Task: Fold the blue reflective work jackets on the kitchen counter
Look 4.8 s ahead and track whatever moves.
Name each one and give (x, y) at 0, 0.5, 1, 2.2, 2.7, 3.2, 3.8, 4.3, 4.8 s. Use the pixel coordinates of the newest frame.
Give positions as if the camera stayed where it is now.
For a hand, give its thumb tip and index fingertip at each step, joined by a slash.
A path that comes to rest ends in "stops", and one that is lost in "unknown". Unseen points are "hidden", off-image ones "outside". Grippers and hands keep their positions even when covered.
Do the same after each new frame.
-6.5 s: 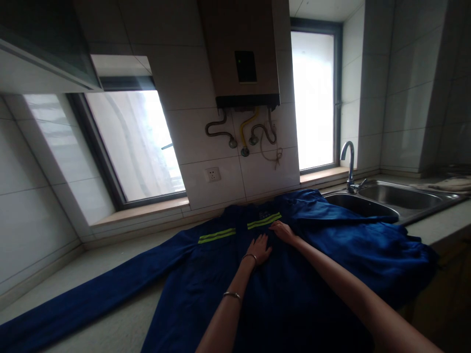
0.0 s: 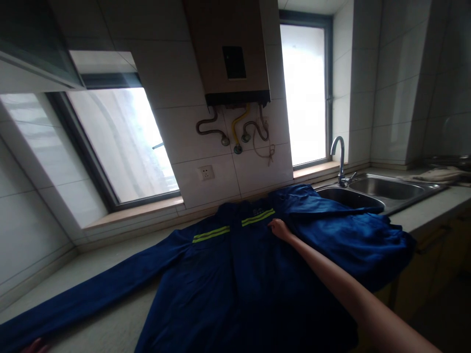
right hand: (274, 226)/(267, 226) (274, 226)/(268, 226) (276, 225)/(268, 224) (254, 254)/(246, 253) (259, 261)/(250, 265) (258, 268)/(250, 267) (257, 262)/(251, 263) (258, 267)/(252, 269) (260, 270)/(253, 271)

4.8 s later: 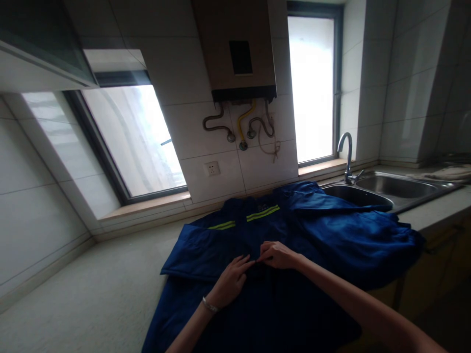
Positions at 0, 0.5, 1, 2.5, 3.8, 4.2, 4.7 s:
left hand: (241, 276)/(255, 262) (250, 273)/(256, 272) (248, 270)/(254, 270) (250, 268)/(254, 266) (248, 269)/(255, 267) (244, 265)/(252, 260) (248, 265)/(252, 266)
right hand: (264, 262)/(257, 263) (260, 256)/(257, 255) (260, 259)/(255, 258) (261, 266)/(255, 261) (261, 267)/(256, 263) (262, 263)/(254, 254) (257, 261)/(252, 255)

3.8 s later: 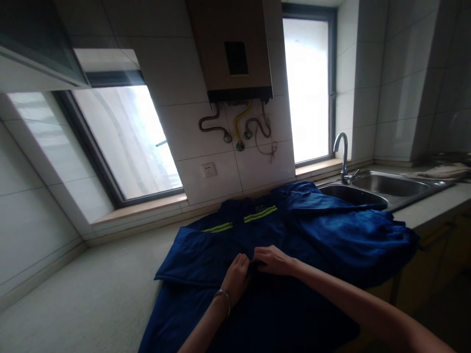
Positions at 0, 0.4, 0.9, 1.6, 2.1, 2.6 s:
left hand: (246, 271)/(253, 268) (242, 267)/(250, 262) (245, 267)/(250, 268) (239, 267)/(249, 254) (244, 267)/(253, 255) (246, 270)/(253, 263)

